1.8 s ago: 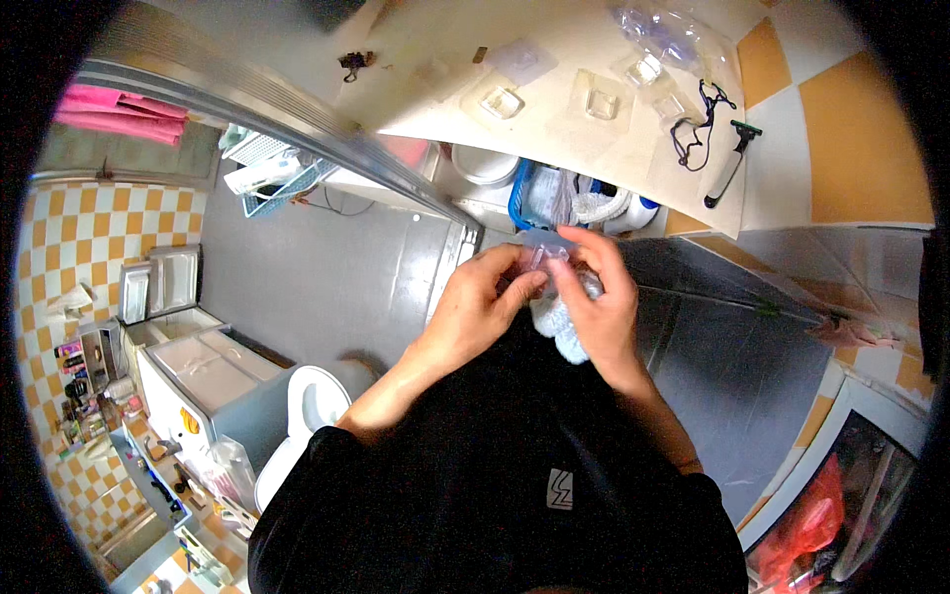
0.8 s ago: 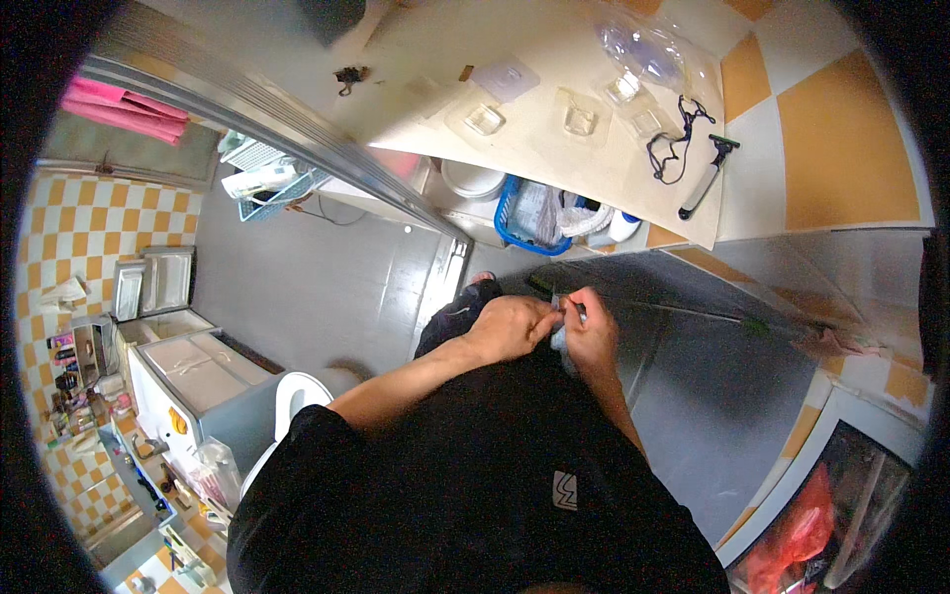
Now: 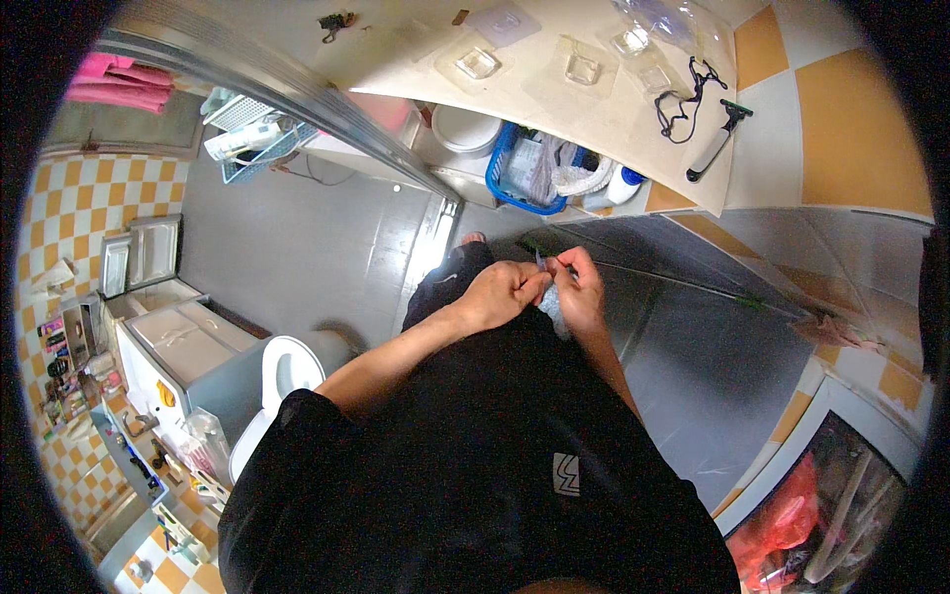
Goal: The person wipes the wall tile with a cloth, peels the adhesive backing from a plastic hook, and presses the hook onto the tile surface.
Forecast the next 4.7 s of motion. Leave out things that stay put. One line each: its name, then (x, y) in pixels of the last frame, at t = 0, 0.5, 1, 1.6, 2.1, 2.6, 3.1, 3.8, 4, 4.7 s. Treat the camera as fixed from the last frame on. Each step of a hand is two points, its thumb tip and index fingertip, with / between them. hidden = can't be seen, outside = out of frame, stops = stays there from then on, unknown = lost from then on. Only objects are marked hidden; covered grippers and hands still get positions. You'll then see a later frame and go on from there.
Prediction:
light blue cloth: (552, 307) (557, 294) (533, 342) (507, 392) (500, 411) (519, 399) (508, 421) (531, 366) (528, 370) (552, 368)
clear square adhesive hook: (542, 261) hidden hidden (482, 383) (476, 391) (492, 382) (471, 392) (480, 391) (439, 376) (474, 263)
left hand: (541, 280)/(533, 295) (535, 286)/(535, 259) (524, 324)/(514, 320) (483, 380)/(491, 385) (475, 385)/(483, 391) (493, 385)/(496, 393) (477, 391)/(470, 372) (479, 382)/(472, 394) (442, 366)/(455, 382) (476, 282)/(468, 283)
right hand: (549, 264)/(555, 266) (541, 281)/(554, 276) (528, 315)/(538, 316) (482, 371)/(495, 370) (471, 374)/(486, 372) (497, 361)/(512, 366) (481, 380)/(495, 381) (547, 337)/(555, 340) (545, 344)/(548, 345) (559, 318)/(546, 297)

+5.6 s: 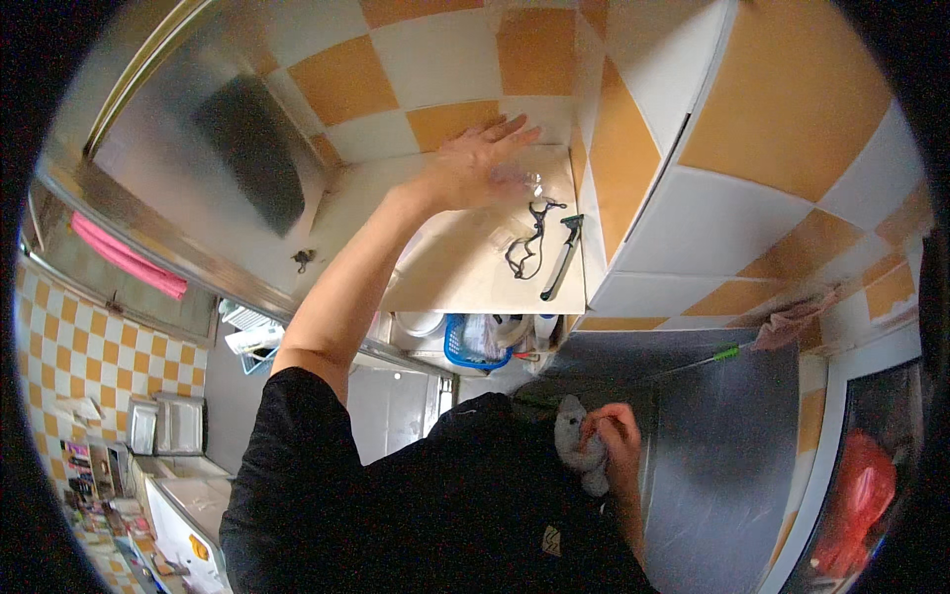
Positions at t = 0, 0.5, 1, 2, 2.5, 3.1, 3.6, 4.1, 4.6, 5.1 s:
light blue cloth: (579, 443) (555, 411) (474, 320) (506, 334) (513, 354) (514, 401) (508, 425) (516, 478) (512, 513) (472, 561)
clear square adhesive hook: hidden (461, 149) (431, 240) (520, 218) (488, 263) (478, 320) (491, 356) (483, 398) (479, 440) (438, 521)
clear plastic bag: (509, 174) (458, 153) (423, 250) (437, 171) (443, 168) (443, 168) (443, 168) (443, 168) hidden hidden
left hand: (513, 180)/(521, 133) (446, 172)/(438, 119) (419, 275)/(417, 188) (410, 192)/(405, 142) (460, 271)/(469, 257) (459, 313)/(461, 288) (494, 393)/(491, 336) (472, 432)/(473, 385) (475, 467)/(467, 422) (415, 521)/(437, 503)
right hand: (599, 420)/(596, 414) (559, 364)/(556, 353) (460, 262)/(449, 227) (542, 227)/(529, 237) (507, 280)/(502, 281) (510, 337)/(501, 333) (497, 382)/(506, 369) (491, 424)/(495, 413) (481, 468)/(499, 455) (450, 527)/(455, 523)

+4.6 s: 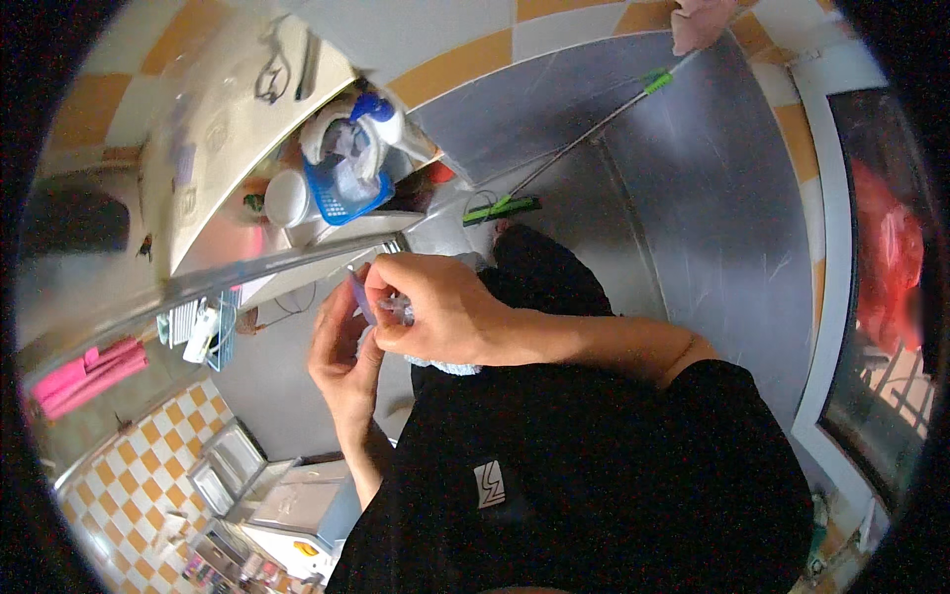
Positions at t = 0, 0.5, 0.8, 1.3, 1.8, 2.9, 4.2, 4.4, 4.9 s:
light blue cloth: (442, 362) (463, 428) (488, 447) (485, 412) (439, 257) (435, 313) (419, 394) (425, 385) (428, 389)
clear square adhesive hook: (361, 294) (409, 399) (438, 431) (439, 401) (399, 401) (345, 390) (366, 399) (367, 393) (371, 393)
left hand: (381, 325)/(347, 280) (387, 412)/(405, 378) (431, 433)/(436, 413) (441, 400)/(439, 392) (383, 414)/(389, 392) (339, 397)/(343, 379) (381, 404)/(365, 420) (381, 401)/(366, 418) (396, 404)/(359, 413)
right hand: (376, 325)/(385, 300) (420, 401)/(423, 394) (443, 432)/(444, 421) (443, 396)/(447, 392) (381, 182)/(387, 178) (364, 272)/(354, 256) (382, 383)/(368, 389) (388, 377)/(374, 381) (378, 370)/(369, 366)

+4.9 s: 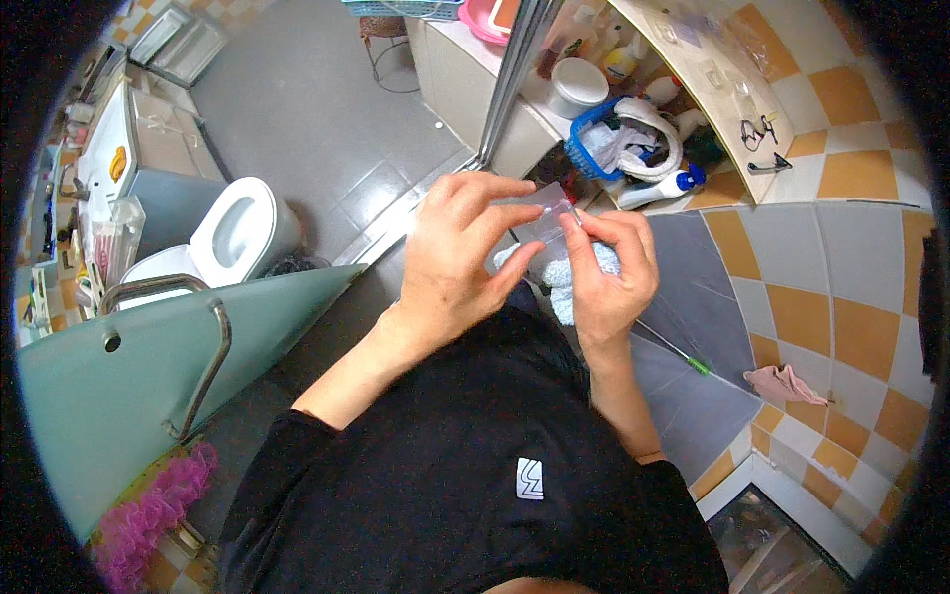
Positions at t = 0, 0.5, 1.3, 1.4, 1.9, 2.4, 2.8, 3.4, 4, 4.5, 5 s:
light blue cloth: (567, 279) (553, 279) (571, 266) (569, 261) (646, 218) hidden hidden hidden (694, 196) (722, 218) hidden
clear square adhesive hook: (543, 218) (530, 217) (559, 201) (572, 197) (660, 166) (598, 152) hidden hidden (747, 143) (827, 278) hidden
left hand: (530, 246)/(536, 210) (527, 248)/(519, 207) (548, 228)/(514, 214) (555, 213)/(516, 190) (598, 193)/(590, 228) (551, 149)/(575, 167) (555, 161)/(572, 170) (555, 158)/(570, 170) (666, 265)/(704, 196) (720, 235)/(729, 178) unknown
right hand: (565, 221)/(584, 217) (551, 222)/(568, 216) (577, 212)/(599, 208) (587, 206)/(609, 203) (676, 184)/(704, 175) (604, 183)/(641, 161) (606, 183)/(618, 165) (588, 195)/(591, 174) (758, 167)/(772, 175) (838, 292)/(843, 291) unknown

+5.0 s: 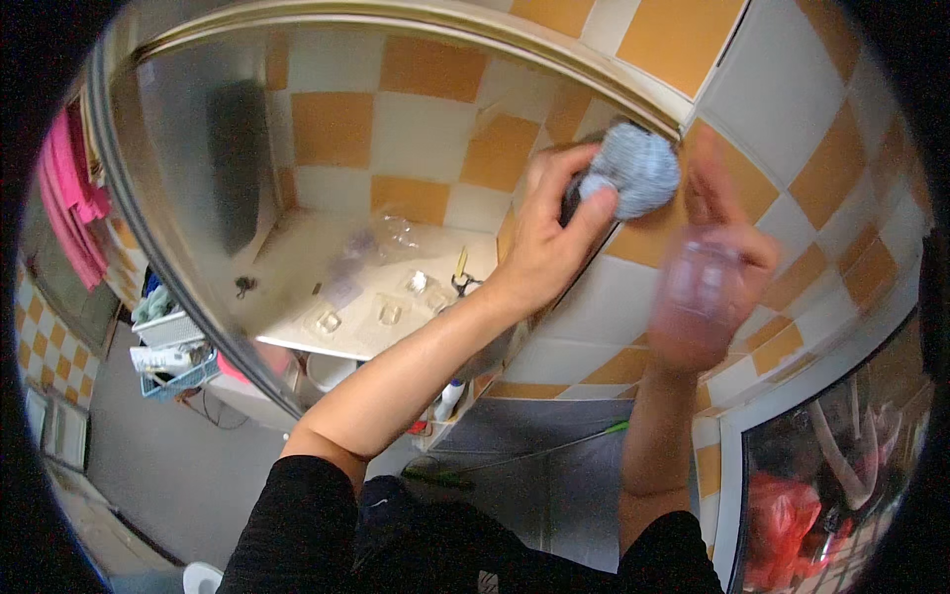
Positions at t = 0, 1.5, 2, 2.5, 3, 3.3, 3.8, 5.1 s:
light blue cloth: (634, 171) (629, 53) (644, 160) (522, 205) (476, 281) stops
clear square adhesive hook: (701, 279) (723, 90) (726, 89) (713, 83) hidden hidden hidden (617, 56)
left hand: (605, 197)/(591, 151) (628, 72)/(629, 37) (614, 168)/(623, 138) (518, 185)/(528, 164) (628, 146)/(626, 131) (641, 153)/(636, 134) (513, 147)/(502, 149) (592, 87)/(567, 96)
right hand: (703, 244)/(711, 228) (737, 73)/(745, 60) (740, 79)/(747, 67) (732, 71)/(742, 60) (718, 65)/(736, 52) (744, 94)/(747, 71) (718, 64)/(738, 49) (650, 61)/(667, 48)

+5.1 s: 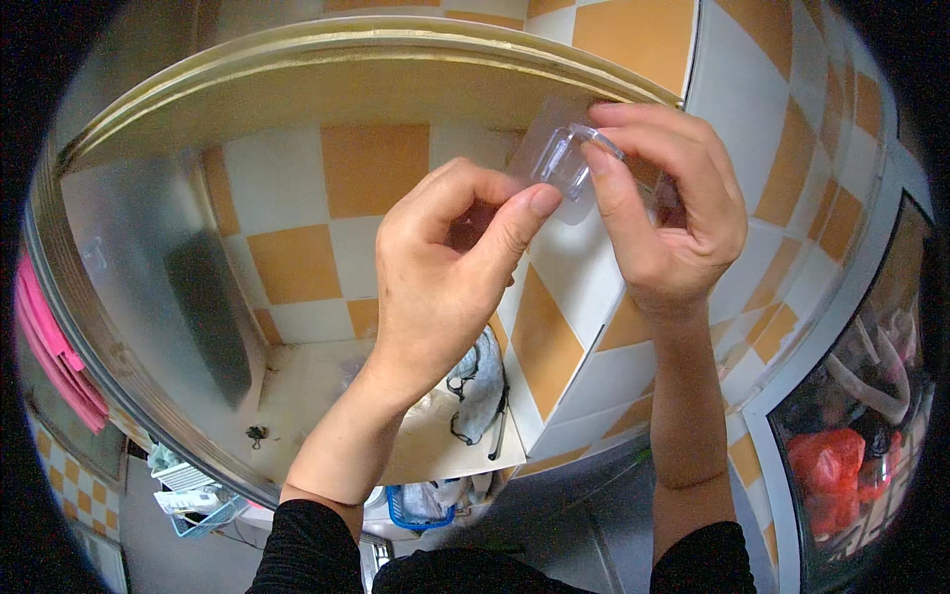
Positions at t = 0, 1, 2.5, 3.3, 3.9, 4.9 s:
clear square adhesive hook: (564, 160) (556, 149) (541, 159) (544, 156) (556, 179) (585, 219)
left hand: (546, 203)/(523, 217) (535, 177)/(524, 185) (542, 196)/(515, 166) (534, 195)/(519, 161) (564, 224)/(515, 187) (610, 255)/(567, 216)
right hand: (599, 156)/(616, 141) (595, 141)/(599, 125) (578, 156)/(587, 149) (571, 161)/(588, 161) (586, 144)/(619, 91) (643, 95)/(606, 48)

